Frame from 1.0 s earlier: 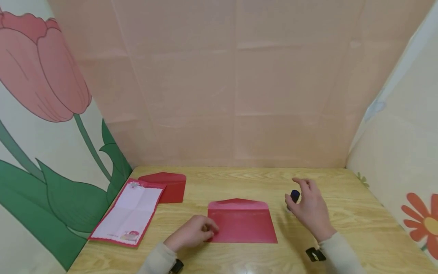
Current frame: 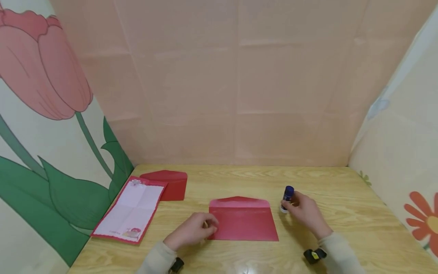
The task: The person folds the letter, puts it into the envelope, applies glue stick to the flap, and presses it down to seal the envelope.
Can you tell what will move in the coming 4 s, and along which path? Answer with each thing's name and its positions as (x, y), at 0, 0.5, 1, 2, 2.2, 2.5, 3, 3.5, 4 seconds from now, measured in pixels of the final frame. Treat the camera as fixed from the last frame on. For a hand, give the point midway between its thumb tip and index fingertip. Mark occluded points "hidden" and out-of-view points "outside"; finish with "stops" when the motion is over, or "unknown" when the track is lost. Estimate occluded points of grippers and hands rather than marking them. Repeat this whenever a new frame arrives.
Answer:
glue stick: (286, 201) (258, 211) (241, 222) (238, 226) (237, 226) (237, 223) (238, 219) (244, 217) (247, 212)
blue glue stick cap: (289, 190) (251, 197) (234, 208) (232, 212) (232, 212) (232, 210) (231, 207) (209, 203) (191, 215)
left hand: (227, 228) (239, 212) (246, 210) (246, 217) (246, 216) (246, 214) (244, 210) (221, 206) (201, 217)
right hand: (292, 201) (261, 213) (244, 223) (242, 228) (241, 227) (243, 226) (245, 225) (249, 222) (250, 216)

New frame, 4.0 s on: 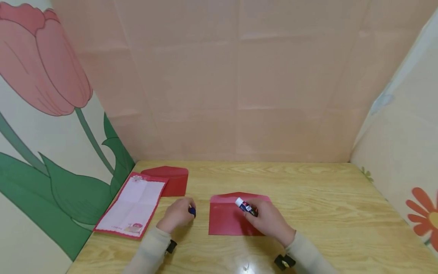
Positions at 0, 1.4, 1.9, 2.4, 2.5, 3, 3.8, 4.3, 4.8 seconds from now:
glue stick: (248, 209) (215, 196) (216, 199) (228, 200) (231, 201) (243, 201) (244, 202) (260, 198) (257, 200)
left hand: (202, 213) (233, 241) stops
right hand: (251, 212) (220, 199) (220, 202) (232, 204) (235, 204) (248, 204) (249, 205) (265, 202) (262, 203)

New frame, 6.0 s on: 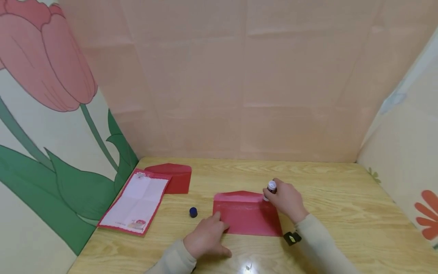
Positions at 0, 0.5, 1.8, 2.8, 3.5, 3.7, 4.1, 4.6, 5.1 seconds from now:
glue stick: (270, 190) (226, 183) (235, 182) (240, 182) (251, 181) (250, 181) (253, 183) (265, 185) (257, 185)
right hand: (274, 192) (231, 185) (241, 184) (247, 184) (259, 185) (258, 183) (260, 185) (273, 187) (264, 185)

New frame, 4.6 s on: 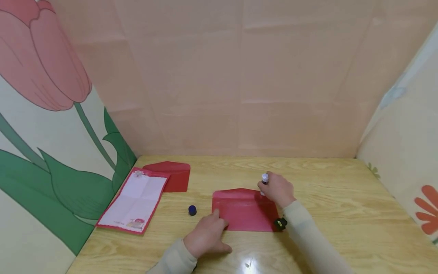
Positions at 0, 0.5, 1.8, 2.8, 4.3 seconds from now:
glue stick: (264, 183) (256, 182) (239, 180) (250, 176) (237, 208)
blue glue stick cap: (192, 210) (192, 210) (192, 210) hidden (217, 198)
left hand: (237, 243) (237, 243) (237, 243) (220, 213) (223, 197)
right hand: (272, 185) (263, 183) (245, 182) (263, 181) (242, 207)

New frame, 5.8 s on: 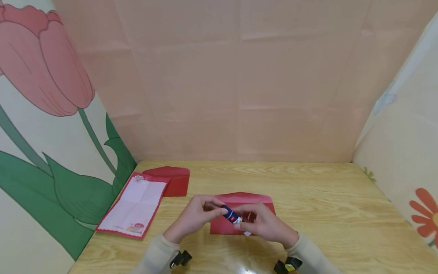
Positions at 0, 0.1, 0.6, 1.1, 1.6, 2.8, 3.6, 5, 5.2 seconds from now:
glue stick: (236, 221) (236, 221) (238, 226) (266, 211) (291, 198) (299, 196) stops
blue glue stick cap: (227, 211) (226, 211) (231, 216) (265, 201) (293, 190) (302, 188) stops
left hand: (234, 210) (235, 210) (240, 214) (233, 221) (223, 222) (222, 206) (228, 203) (237, 224) (237, 226)
right hand: (239, 220) (239, 221) (244, 228) (269, 210) (296, 197) (290, 217) (268, 204) (261, 220) (262, 221)

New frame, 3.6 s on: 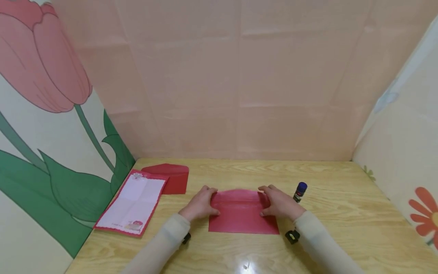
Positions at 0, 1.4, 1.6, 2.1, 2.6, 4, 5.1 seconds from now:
left hand: (227, 201) (236, 222) (236, 224) (238, 223) (238, 224) (230, 222) (230, 222)
right hand: (267, 202) (260, 219) (262, 219) (258, 220) (268, 218) (271, 218) (264, 218)

